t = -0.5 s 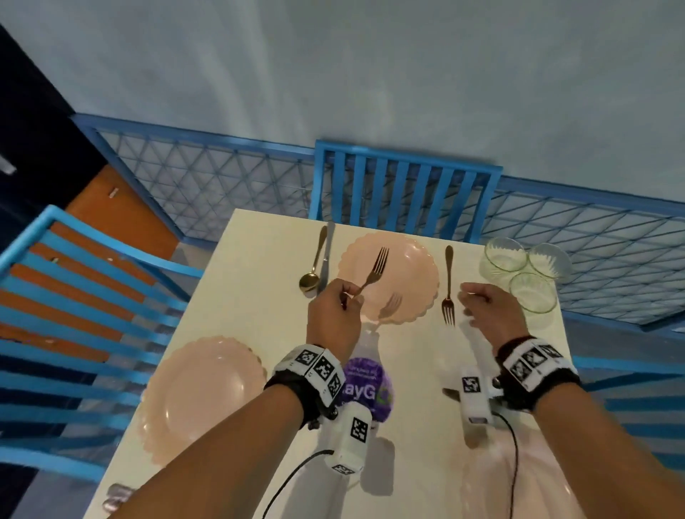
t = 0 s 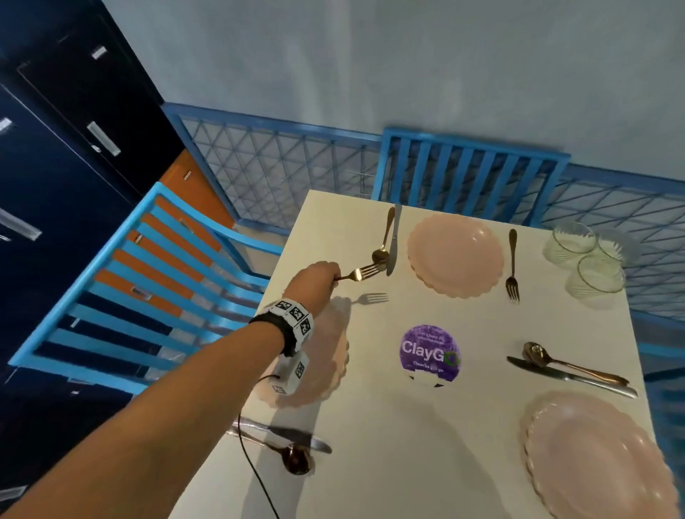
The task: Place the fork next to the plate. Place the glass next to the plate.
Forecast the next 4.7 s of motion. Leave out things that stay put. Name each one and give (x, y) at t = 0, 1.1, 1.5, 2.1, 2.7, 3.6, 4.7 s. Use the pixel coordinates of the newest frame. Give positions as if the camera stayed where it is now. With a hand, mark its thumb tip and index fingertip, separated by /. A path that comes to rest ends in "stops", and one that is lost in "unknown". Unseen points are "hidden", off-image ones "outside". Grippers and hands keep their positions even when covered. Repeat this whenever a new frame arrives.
gold fork: (348, 276) (324, 291) (324, 290) (316, 291) stops
ribbed clear drinking glass: (569, 243) (569, 243) (569, 243) (569, 243) (571, 241) (563, 248) (397, 316)
ribbed clear drinking glass: (596, 278) (596, 278) (596, 278) (596, 278) (598, 278) (603, 280) (488, 336)
left hand: (333, 280)/(336, 280) (319, 296)/(317, 293) (321, 296)/(319, 291) (478, 281)/(475, 257) (568, 266)/(547, 228) (574, 270)/(555, 237) (416, 338)/(389, 307)

